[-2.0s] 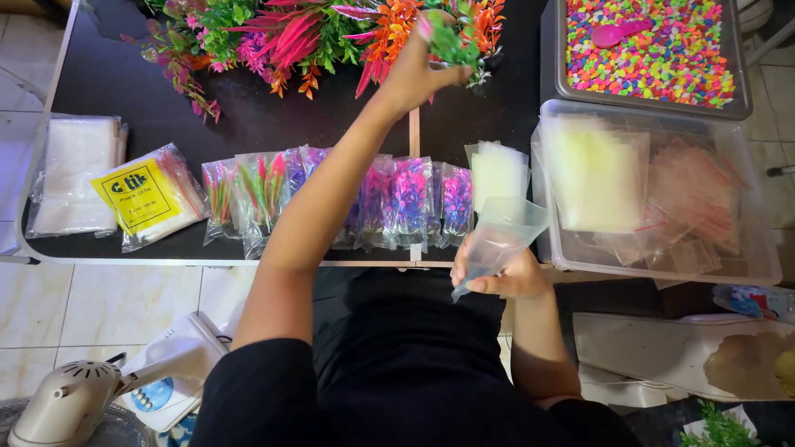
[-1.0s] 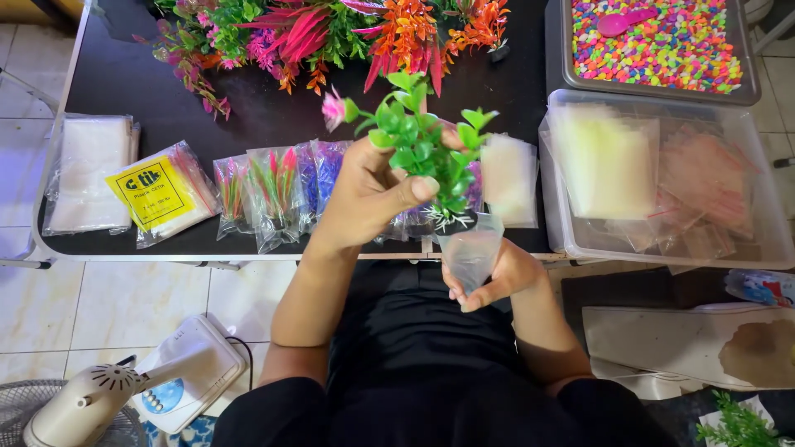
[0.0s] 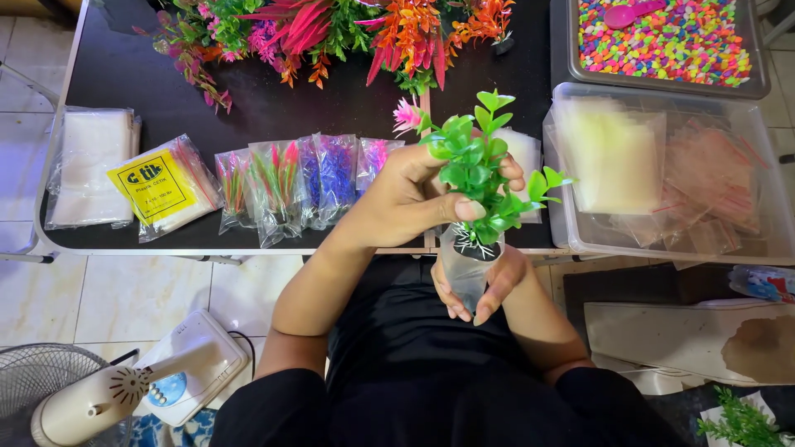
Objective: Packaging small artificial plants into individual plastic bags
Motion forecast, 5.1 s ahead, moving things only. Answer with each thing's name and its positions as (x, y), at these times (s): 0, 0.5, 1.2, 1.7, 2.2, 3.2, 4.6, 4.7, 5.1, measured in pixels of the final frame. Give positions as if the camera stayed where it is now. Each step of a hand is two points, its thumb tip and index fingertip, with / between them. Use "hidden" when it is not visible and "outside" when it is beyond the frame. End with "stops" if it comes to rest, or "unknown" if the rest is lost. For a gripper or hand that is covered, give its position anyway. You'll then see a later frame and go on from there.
green artificial plant with pink flower: (473, 171) (493, 184) (498, 191) (498, 191) (503, 183) (509, 179) (521, 179) (520, 179) (511, 194)
left hand: (490, 217)/(511, 160) (503, 228)/(521, 176) (511, 234)/(529, 180) (517, 225)/(506, 174) (523, 215)/(483, 180) (533, 244)/(502, 161) (494, 238)/(493, 207) (493, 232)/(468, 161) (479, 229)/(473, 191)
right hand: (469, 311)/(440, 286) (485, 290)/(465, 272) (495, 293)/(476, 276) (492, 289)/(474, 272) (460, 266)/(438, 247) (453, 261)/(453, 223) (474, 247)/(465, 203) (478, 239)/(462, 201) (457, 232)/(457, 223)

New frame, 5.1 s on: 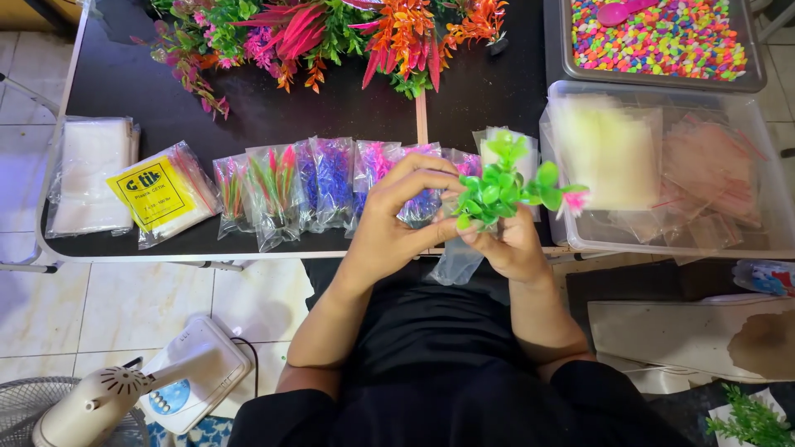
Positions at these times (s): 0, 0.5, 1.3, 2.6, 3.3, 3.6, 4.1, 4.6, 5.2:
green artificial plant with pink flower: (503, 190) (491, 168) (492, 173) (504, 218) (479, 183) (473, 181) (479, 184) (488, 193) (487, 185)
small clear plastic bag: (462, 255) (466, 261) (465, 265) (465, 249) (475, 259) (477, 264) (477, 265) (475, 289) (477, 287)
left hand: (471, 226)/(465, 188) (466, 228)/(455, 214) (473, 240)/(478, 235) (471, 251)/(454, 215) (461, 206)/(456, 201) (469, 218)/(469, 215) (473, 225)/(470, 216) (480, 238)/(481, 227) (470, 224)/(473, 214)
right hand: (451, 231)/(451, 222) (462, 233)/(453, 206) (489, 219)/(470, 204) (492, 230)/(503, 192) (504, 228)/(489, 186) (496, 221)/(485, 182) (487, 234)/(490, 182) (511, 223)/(488, 187) (509, 229)/(504, 188)

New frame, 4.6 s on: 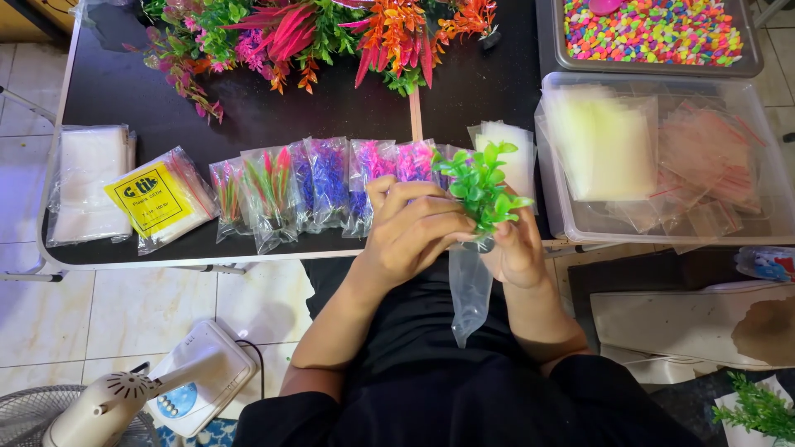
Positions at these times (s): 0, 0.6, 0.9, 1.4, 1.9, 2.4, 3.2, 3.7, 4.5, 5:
green artificial plant with pink flower: (481, 189) (480, 180) (480, 185) (493, 182) (491, 202) (488, 207) (485, 208) (492, 213) (495, 200) (485, 191)
small clear plastic bag: (471, 286) (472, 283) (476, 280) (478, 277) (473, 264) (484, 269) (472, 273) (478, 276) (468, 271) (476, 270)
left hand: (473, 234)/(473, 223) (462, 220)/(465, 210) (470, 226)/(469, 222) (468, 238)/(473, 231) (471, 242)/(471, 224) (472, 250)/(469, 242) (465, 242)/(464, 228) (471, 239)/(467, 229) (468, 231)/(468, 227) (478, 245)/(473, 230)
right hand: (506, 218)/(482, 182) (504, 225)/(498, 184) (509, 219)/(494, 187) (513, 227)/(513, 181) (508, 242)/(515, 181) (513, 239)/(518, 189) (505, 234)/(513, 217) (515, 244)/(511, 234) (505, 242)/(507, 232) (519, 224)/(512, 225)

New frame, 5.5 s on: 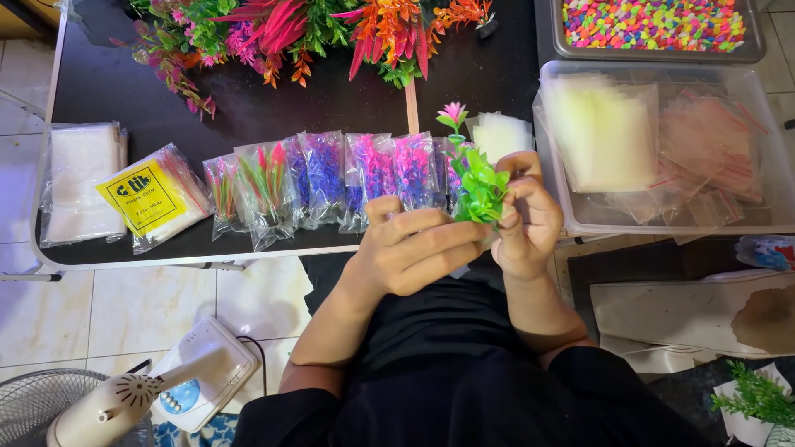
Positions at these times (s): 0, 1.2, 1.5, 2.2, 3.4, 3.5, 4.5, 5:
green artificial plant with pink flower: (478, 186) (477, 200) (479, 198) (461, 184) (467, 164) (468, 165) (473, 179) (481, 182)
small clear plastic bag: (470, 253) (456, 274) (461, 260) (465, 258) (470, 239) (470, 239) (453, 250) (459, 247)
left hand: (473, 256)/(481, 250) (446, 226)/(443, 227) (447, 219)/(435, 206) (432, 190)/(423, 185) (460, 198)/(452, 192) (459, 198)/(451, 195) (452, 199)/(448, 192) (473, 219)/(469, 210)
right hand: (512, 210)/(506, 213) (463, 248)/(463, 196) (455, 249)/(459, 190) (443, 237)/(437, 202) (446, 197)/(465, 160) (449, 197)/(467, 162) (484, 220)/(471, 199) (495, 205)/(473, 188)

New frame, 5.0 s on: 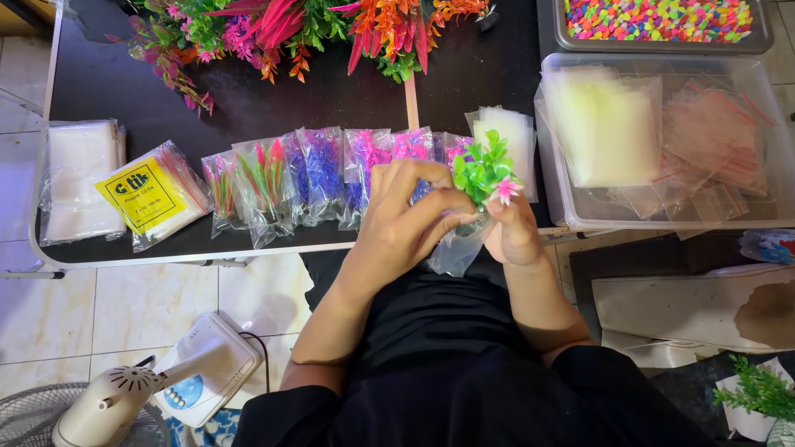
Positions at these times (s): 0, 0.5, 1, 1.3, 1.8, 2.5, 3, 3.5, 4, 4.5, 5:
green artificial plant with pink flower: (482, 178) (481, 174) (483, 175) (487, 178) (480, 178) (478, 180) (474, 191) (462, 186) (472, 185) (464, 175) (479, 186)
small clear plastic bag: (460, 243) (465, 246) (463, 247) (466, 245) (470, 243) (460, 234) (464, 243) (445, 234) (463, 242) (439, 252) (452, 252)
left hand: (473, 215)/(469, 206) (466, 210)/(462, 202) (475, 212)/(473, 207) (470, 208)/(474, 206) (478, 221)/(472, 194) (466, 203)/(449, 193) (456, 205)/(449, 203) (434, 191)/(444, 188) (462, 208)/(454, 199) (443, 199)/(439, 197) (465, 216)/(457, 193)
right hand: (496, 201)/(474, 184) (504, 193)/(471, 168) (489, 191)/(471, 161) (494, 201)/(480, 164) (498, 202)/(496, 167) (494, 204)/(495, 161) (500, 210)/(497, 171) (478, 211)/(493, 192) (492, 207)/(505, 200) (445, 236)/(447, 181) (443, 234)/(467, 177)

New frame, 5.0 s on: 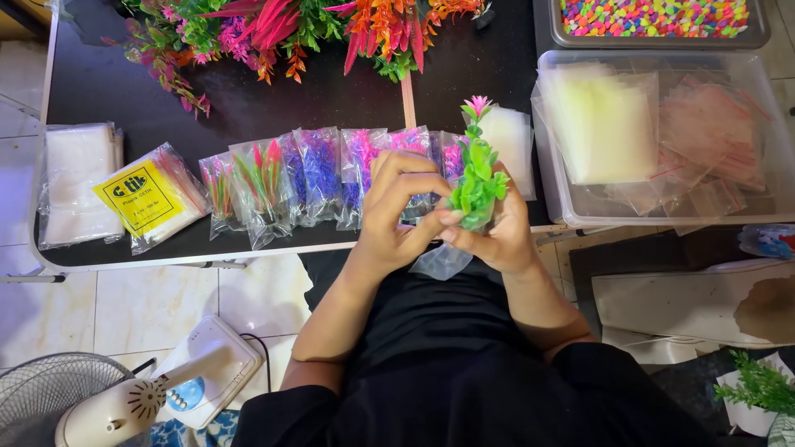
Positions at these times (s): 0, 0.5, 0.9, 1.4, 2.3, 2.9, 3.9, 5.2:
green artificial plant with pink flower: (476, 184) (480, 185) (477, 190) (474, 183) (470, 178) (463, 165) (469, 179) (461, 182)
small clear plastic bag: (450, 251) (460, 244) (463, 248) (461, 247) (463, 250) (463, 233) (459, 245) (462, 242)
left hand: (461, 215)/(453, 192) (460, 210)/(458, 188) (455, 221)/(457, 219) (462, 221)/(463, 204) (464, 222)/(465, 208) (460, 202)/(460, 197) (449, 199)/(446, 193) (452, 206)/(447, 206)
right hand: (441, 233)/(464, 175) (465, 229)/(454, 192) (483, 228)/(459, 191) (481, 206)/(474, 186) (454, 226)/(462, 175) (446, 200)/(474, 164) (440, 245)/(440, 185) (455, 229)/(452, 183)

